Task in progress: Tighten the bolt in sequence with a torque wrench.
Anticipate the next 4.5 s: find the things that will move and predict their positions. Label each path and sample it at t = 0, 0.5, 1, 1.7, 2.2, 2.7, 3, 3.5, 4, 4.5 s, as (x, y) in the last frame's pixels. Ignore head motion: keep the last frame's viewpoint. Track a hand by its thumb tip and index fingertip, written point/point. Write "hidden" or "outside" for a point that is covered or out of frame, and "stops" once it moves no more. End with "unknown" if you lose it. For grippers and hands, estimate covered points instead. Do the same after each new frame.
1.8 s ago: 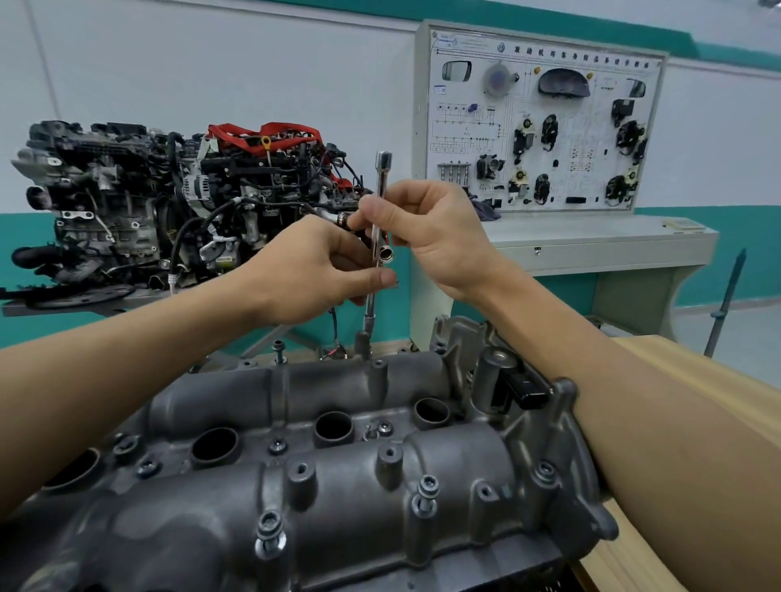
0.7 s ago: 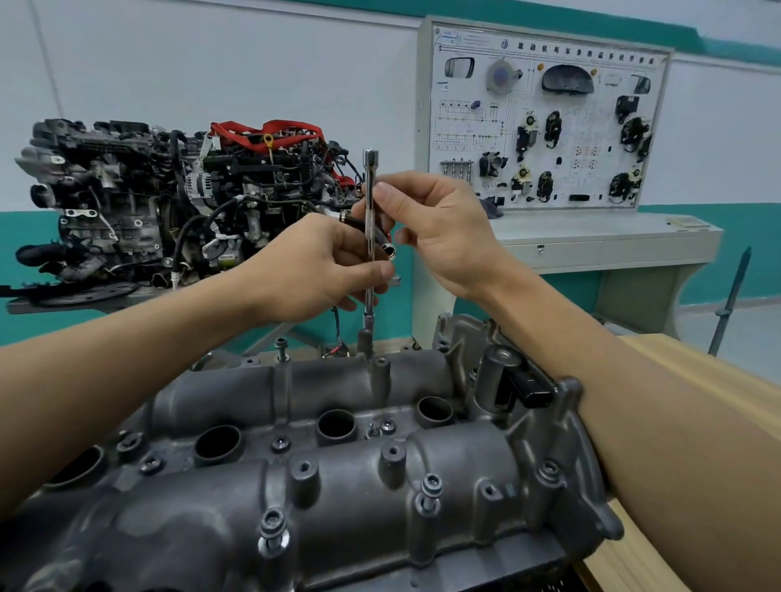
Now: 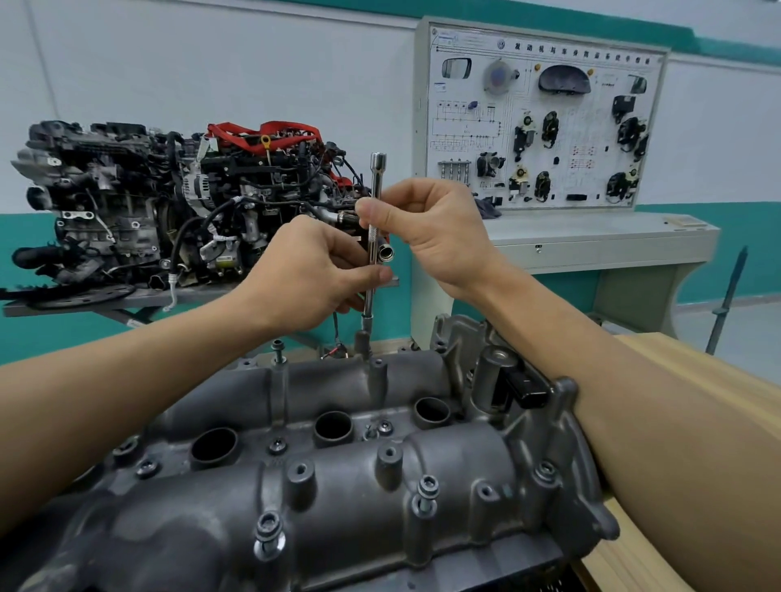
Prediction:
chrome socket extension bar with bit: (371, 249) (374, 250) (368, 249) (383, 257) (302, 212) (267, 231) (275, 241) (269, 245) stops
left hand: (393, 269)/(379, 282) (382, 267)/(385, 285) (381, 288)/(377, 303) (392, 293)/(388, 299) (320, 258)/(320, 264) (293, 276)/(298, 275) (294, 281)/(297, 280) (296, 271)/(278, 294) (293, 259)/(281, 287) (295, 270)/(276, 295)
right hand: (362, 211)/(372, 216) (369, 197)/(362, 214) (355, 195)/(353, 217) (390, 196)/(378, 213) (294, 133)/(283, 158) (248, 153)/(229, 169) (264, 177)/(244, 188) (231, 196)/(261, 208) (250, 201)/(262, 209) (249, 194)/(249, 211)

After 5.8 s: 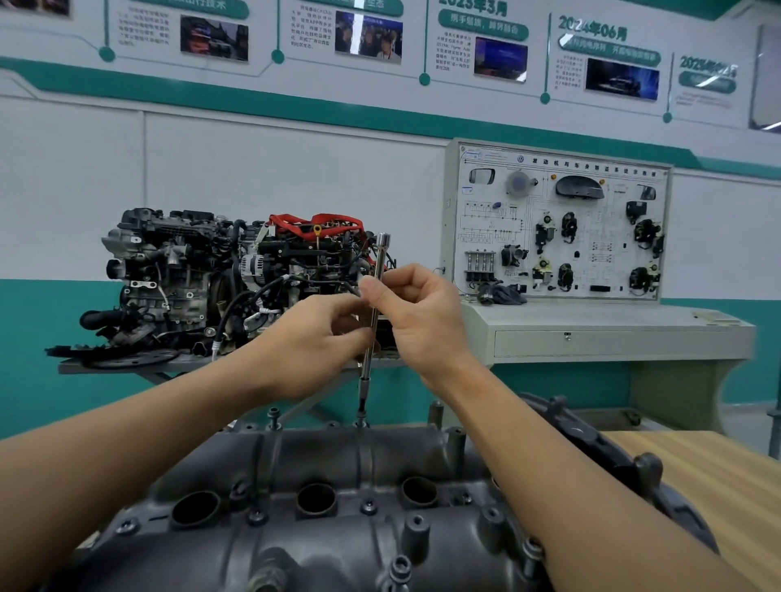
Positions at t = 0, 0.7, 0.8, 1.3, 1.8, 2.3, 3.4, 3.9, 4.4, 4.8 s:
left hand: (371, 330)/(391, 324) (373, 321)/(378, 329) (371, 322)/(382, 330) (382, 329)/(373, 340) (382, 323)/(375, 342) (384, 334)/(373, 344) (393, 338)/(381, 350) (372, 328)/(381, 347) (381, 338)/(375, 353) (380, 337)/(380, 352)
right hand: (356, 279)/(368, 282) (385, 267)/(360, 282) (380, 271)/(355, 280) (359, 275)/(370, 279) (367, 275)/(365, 269) (355, 281)/(366, 271) (353, 278)/(370, 292) (368, 276)/(349, 289) (358, 273)/(355, 293) (366, 272)/(350, 298)

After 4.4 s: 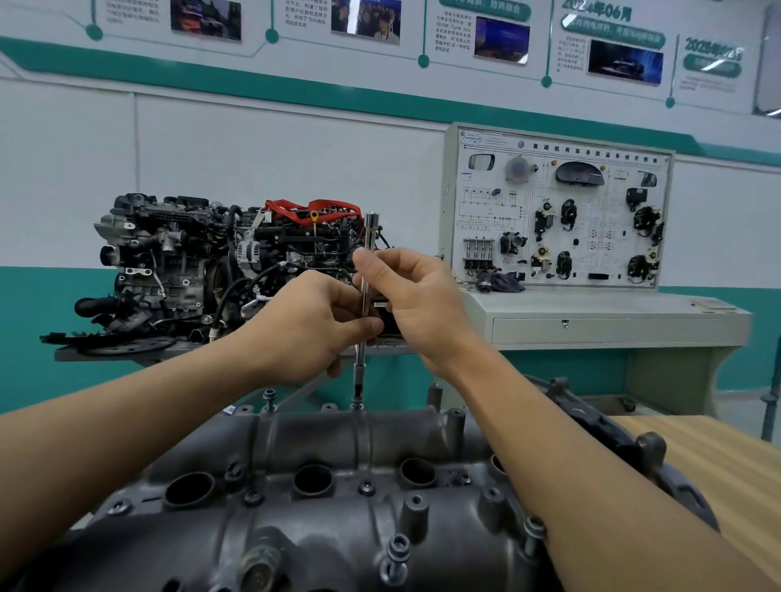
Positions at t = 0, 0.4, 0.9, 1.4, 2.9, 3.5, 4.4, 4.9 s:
left hand: (379, 320)/(372, 334) (378, 318)/(378, 333) (379, 317)/(375, 333) (378, 317)/(376, 336) (380, 317)/(374, 337) (379, 321)/(362, 341) (381, 327)/(369, 350) (379, 330)/(367, 346)
right hand: (354, 251)/(352, 272) (362, 251)/(346, 277) (360, 261)/(340, 276) (369, 251)/(343, 281) (356, 265)/(354, 284) (359, 262)/(349, 278) (359, 261)/(362, 285) (348, 270)/(357, 277)

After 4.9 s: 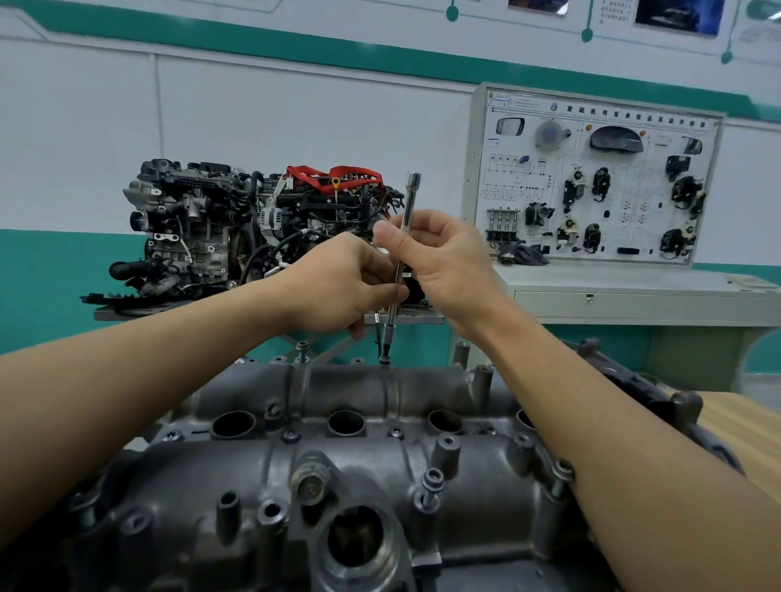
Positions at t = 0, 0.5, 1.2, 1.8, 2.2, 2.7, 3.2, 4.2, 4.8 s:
chrome socket extension bar with bit: (399, 266) (401, 267) (393, 266) (396, 267) (313, 207) (310, 250) (302, 249) (309, 251) (308, 251)
left hand: (408, 287)/(396, 304) (408, 286)/(393, 310) (398, 284)/(386, 306) (398, 303)/(385, 320) (326, 250)/(310, 269) (320, 284)/(314, 299) (315, 275)/(310, 288) (319, 278)/(311, 297) (320, 278)/(313, 296)
right hand: (379, 226)/(388, 233) (391, 214)/(396, 233) (395, 227)/(379, 237) (393, 225)/(382, 250) (315, 165)/(301, 189) (307, 210)/(293, 222) (306, 198)/(282, 212) (313, 193)/(289, 217) (300, 203)/(290, 223)

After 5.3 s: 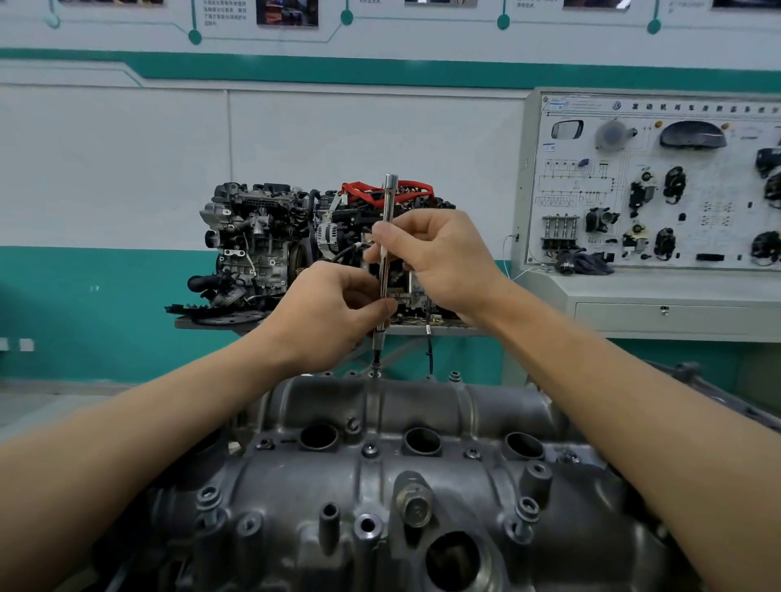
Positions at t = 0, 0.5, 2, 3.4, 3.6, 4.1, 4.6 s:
left hand: (394, 299)/(390, 308) (396, 302)/(392, 312) (396, 303)/(391, 318) (398, 300)/(388, 324) stops
right hand: (376, 227)/(375, 249) (375, 225)/(391, 246) (372, 221)/(382, 247) (371, 231)/(372, 251) (378, 236)/(373, 253) (375, 233)/(381, 251) (368, 235)/(391, 253)

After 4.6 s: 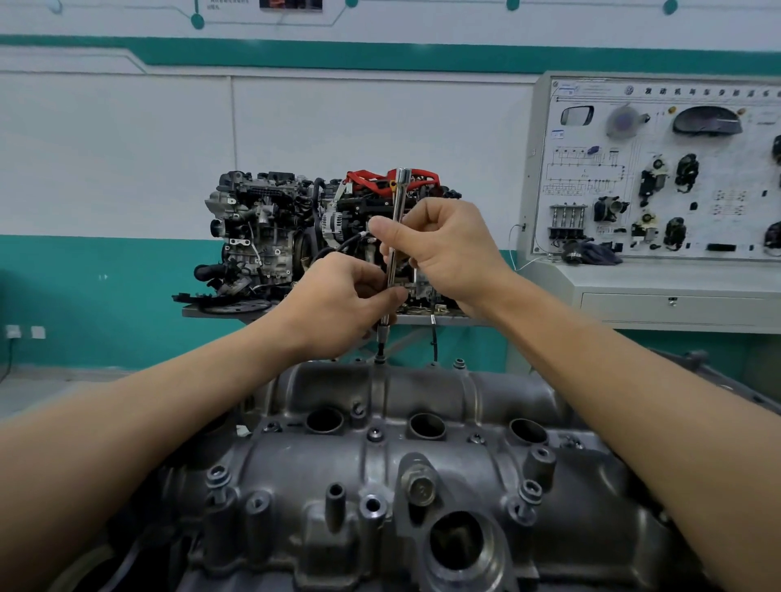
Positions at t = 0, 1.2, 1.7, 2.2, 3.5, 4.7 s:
chrome socket extension bar with bit: (392, 265) (389, 264) (388, 263) (325, 210) (295, 253) (297, 255)
left hand: (405, 285)/(392, 312) (404, 286)/(392, 311) (402, 299)/(387, 318) (337, 260)/(336, 272) (305, 290)/(307, 307) (299, 265)/(311, 272)
right hand: (373, 222)/(397, 240) (380, 223)/(372, 248) (373, 220)/(379, 255) (309, 161)/(324, 203) (298, 224)/(280, 210) (287, 203)/(283, 226)

